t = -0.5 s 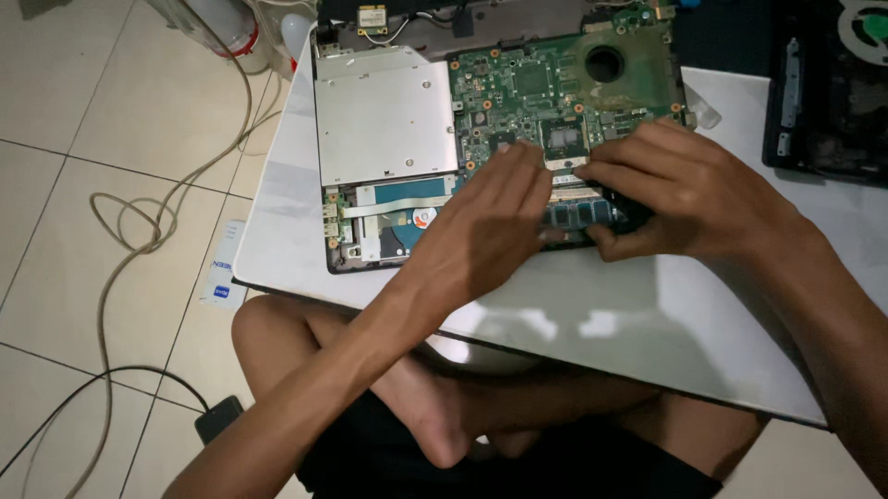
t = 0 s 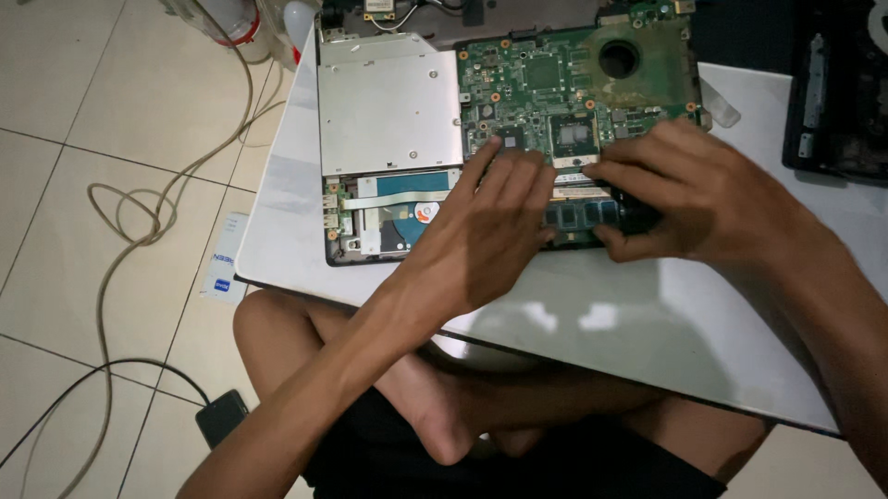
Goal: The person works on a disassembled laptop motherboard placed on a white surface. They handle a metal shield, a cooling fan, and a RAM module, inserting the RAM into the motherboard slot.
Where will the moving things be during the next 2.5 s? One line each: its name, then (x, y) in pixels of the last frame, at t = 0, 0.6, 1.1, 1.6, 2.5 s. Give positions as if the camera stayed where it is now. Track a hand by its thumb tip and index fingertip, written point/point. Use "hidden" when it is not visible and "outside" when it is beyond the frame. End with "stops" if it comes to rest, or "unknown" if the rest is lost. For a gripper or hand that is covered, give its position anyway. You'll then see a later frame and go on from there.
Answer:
left hand: (558, 231)/(551, 170) (565, 236)/(552, 169) (556, 228)/(552, 168) (582, 225)/(555, 177) (567, 230)/(550, 176)

